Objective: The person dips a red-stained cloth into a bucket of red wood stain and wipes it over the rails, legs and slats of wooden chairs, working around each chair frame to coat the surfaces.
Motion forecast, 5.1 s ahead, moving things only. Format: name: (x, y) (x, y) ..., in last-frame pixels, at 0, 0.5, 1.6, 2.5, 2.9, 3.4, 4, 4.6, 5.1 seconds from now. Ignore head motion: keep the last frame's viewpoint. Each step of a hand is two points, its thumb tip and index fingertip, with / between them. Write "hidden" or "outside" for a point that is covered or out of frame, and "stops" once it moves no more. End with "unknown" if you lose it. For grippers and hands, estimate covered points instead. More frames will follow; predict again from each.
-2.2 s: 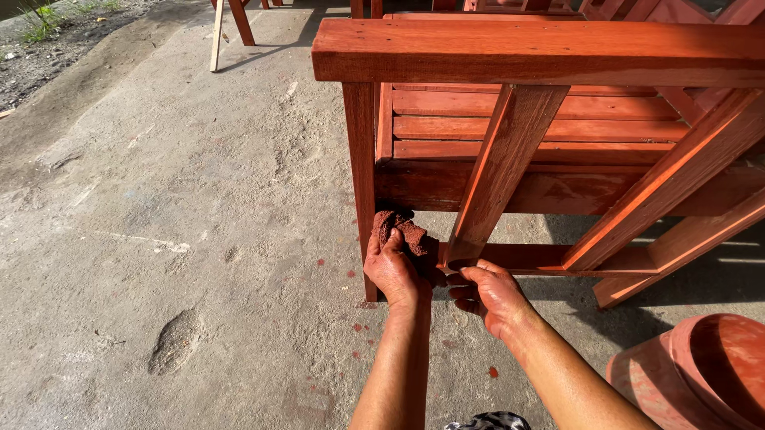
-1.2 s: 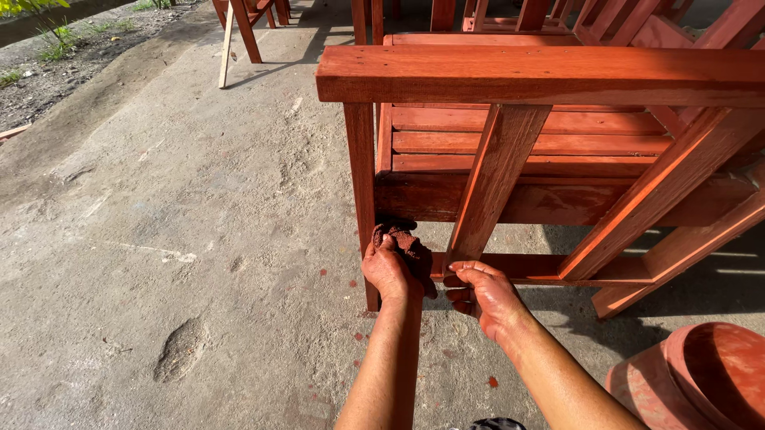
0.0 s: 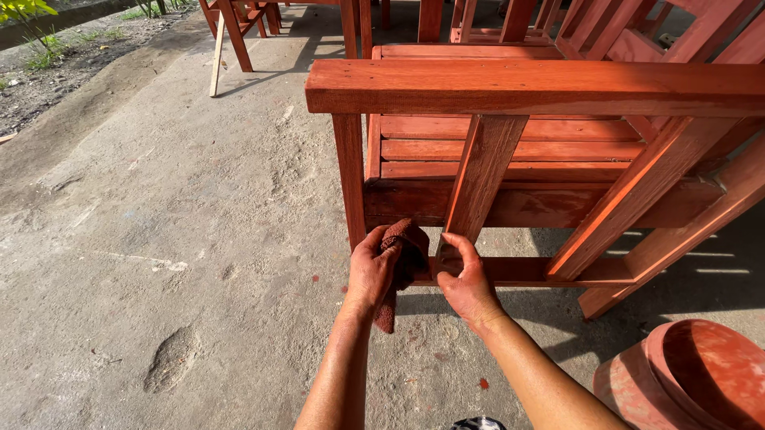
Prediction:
red-stained cloth: (403, 257) (424, 295) (427, 258) (462, 278) (439, 270) (461, 280) (462, 276) (460, 287) (443, 272)
left hand: (398, 244)/(398, 228) (416, 276)/(411, 253) (390, 220)/(380, 217) (432, 243)/(432, 226) (385, 226)/(375, 223) (437, 237)/(438, 225) (439, 202)/(434, 198) (432, 231)/(425, 232) (403, 211)/(395, 210)
right hand: (437, 273)/(440, 236) (422, 274)/(436, 264) (426, 259)/(437, 244) (464, 277)/(464, 261) (439, 274)/(448, 262) (454, 275)/(460, 263) (450, 260)/(462, 253) (460, 281)/(461, 266) (438, 269)/(445, 258)

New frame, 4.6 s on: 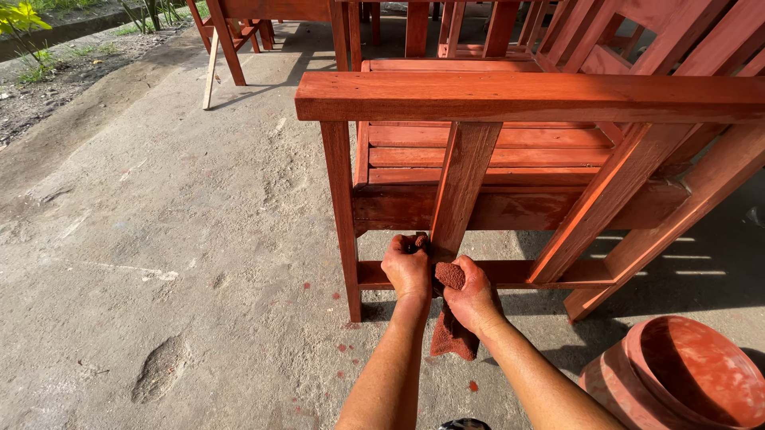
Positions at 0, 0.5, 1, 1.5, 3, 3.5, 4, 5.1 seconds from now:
red-stained cloth: (449, 293) (433, 278) (453, 283) (453, 264) (425, 265) (437, 254) (437, 262) (439, 265)
left hand: (422, 238)/(415, 239) (393, 218)/(385, 217) (423, 230)/(413, 228) (431, 203)/(426, 197) (387, 236)/(374, 230) (406, 224)/(386, 210) (433, 243)/(385, 205) (419, 254)/(399, 223)
right hand: (450, 286)/(450, 272) (427, 275)/(435, 264) (445, 278)/(452, 268) (471, 232)/(452, 235) (420, 259)/(433, 254) (434, 256)/(441, 242) (435, 262)/(434, 252) (439, 273)/(442, 259)

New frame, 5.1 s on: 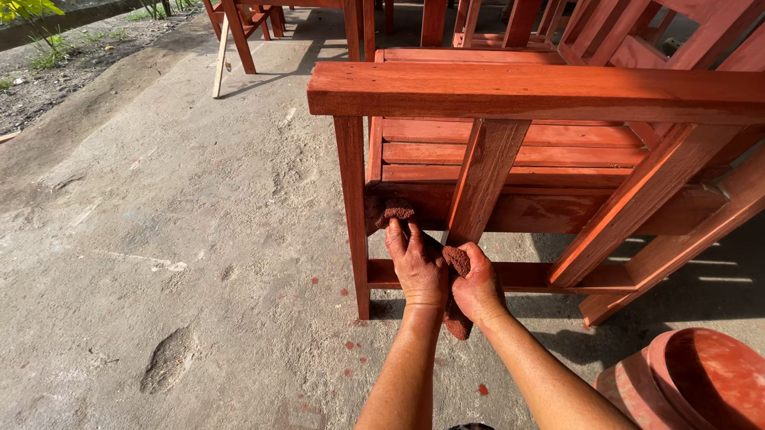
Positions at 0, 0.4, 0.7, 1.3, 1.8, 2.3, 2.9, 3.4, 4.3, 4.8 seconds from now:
red-stained cloth: (449, 263) (449, 273) (451, 257) (445, 256) (468, 269) (436, 268) (446, 273) (467, 276) (458, 270) (454, 257)
left hand: (429, 251)/(410, 219) (427, 264)/(413, 232) (430, 243)/(413, 210) (418, 240)/(402, 210) (457, 246)/(452, 211) (420, 249)/(384, 218) (422, 261)/(398, 227) (446, 272)/(432, 228) (431, 252)/(410, 220) (418, 198)/(387, 167)
right hand: (450, 271)/(453, 257) (448, 277)/(452, 262) (450, 263)/(454, 249) (451, 267)/(451, 251) (463, 266)/(464, 261) (438, 278)/(436, 263) (453, 285)/(448, 269) (463, 279)/(466, 267) (457, 272)/(454, 263) (446, 243)/(451, 237)

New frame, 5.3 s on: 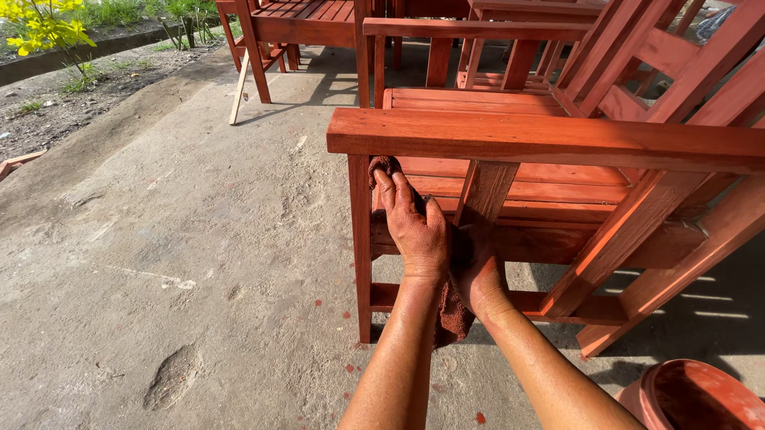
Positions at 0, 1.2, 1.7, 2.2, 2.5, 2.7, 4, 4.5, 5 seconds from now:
red-stained cloth: (452, 281) (440, 267) (476, 262) (473, 280) (479, 302) (488, 285) (488, 288) (469, 330) (454, 352)
left hand: (425, 196)/(396, 167) (419, 206)/(397, 167) (479, 240)/(480, 207) (472, 270)/(487, 236) (468, 296)/(470, 257) (487, 277)/(476, 230) (468, 298)/(478, 262) (438, 327)/(457, 311) (426, 357)/(442, 343)
right hand: (445, 249)/(452, 241) (436, 254)/(447, 244) (479, 261)/(489, 255) (474, 274)/(481, 267) (485, 307)/(486, 294) (493, 284)/(494, 268) (487, 289)/(492, 270) (469, 337)/(480, 315) (460, 367)/(466, 350)

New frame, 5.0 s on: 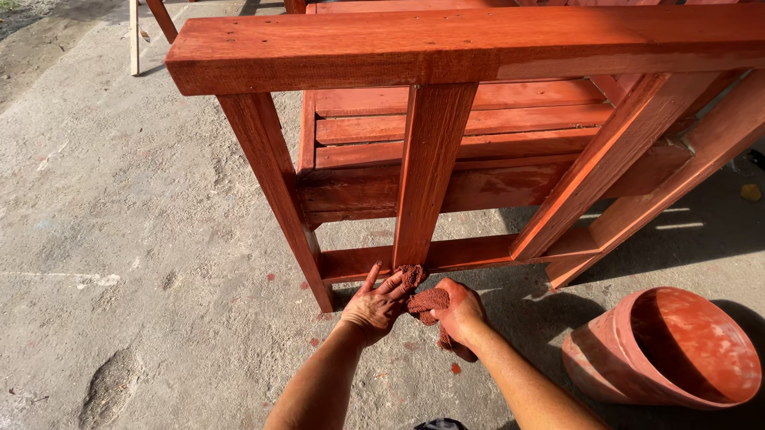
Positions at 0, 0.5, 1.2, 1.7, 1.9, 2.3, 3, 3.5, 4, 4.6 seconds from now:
red-stained cloth: (426, 300) (448, 295) (425, 302) (364, 289) (345, 289) (385, 284) (475, 275) (481, 275) (378, 281) (385, 270)
left hand: (398, 310)/(412, 293) (433, 302)/(440, 294) (405, 281)/(419, 283) (334, 284)/(343, 276) (315, 287)/(326, 277) (365, 278)/(376, 272) (452, 267)/(460, 257) (454, 268)/(472, 265) (340, 273)/(349, 270) (353, 269)/(349, 279)
right hand: (433, 314)/(438, 295) (461, 283)/(463, 266) (442, 282)/(437, 277) (451, 286)/(446, 283) (455, 288)/(449, 287) (458, 286)/(453, 285) (534, 289)/(536, 286) (544, 292)/(543, 290) (501, 263)/(502, 261) (515, 244)/(516, 242)

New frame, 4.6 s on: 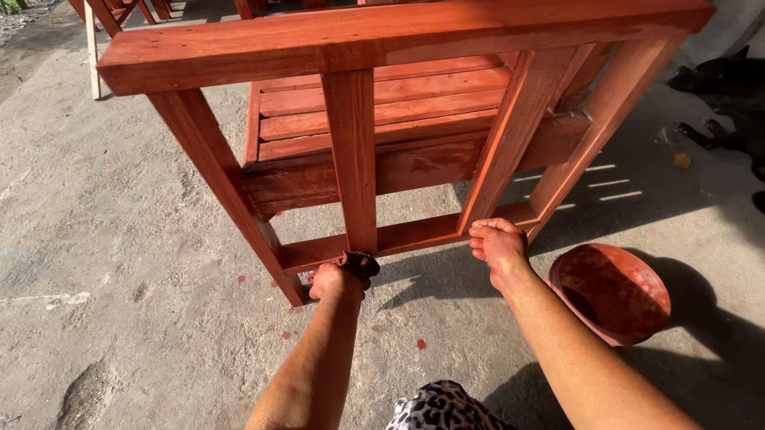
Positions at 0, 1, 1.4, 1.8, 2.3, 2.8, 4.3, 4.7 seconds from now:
red-stained cloth: (357, 266) (453, 233) (454, 239) (498, 239) (502, 222) (483, 212) (477, 224) (467, 219)
red plastic stain bucket: (610, 294) (543, 308) (546, 309) (556, 298) (577, 286) (589, 289) (570, 289) (570, 283)
left hand: (326, 268)/(324, 278) (433, 232)/(418, 242) (440, 237)/(428, 244) (482, 233)/(474, 236) (493, 217)/(475, 211) (504, 203)/(496, 196) (486, 240)/(490, 230) (482, 227)/(480, 222)
right hand: (475, 228)/(475, 226) (502, 251)/(495, 252) (533, 254)/(518, 255) (585, 254)/(572, 257) (600, 243)/(601, 242) (565, 231)/(563, 230) (544, 243)/(532, 247) (546, 242)/(535, 240)

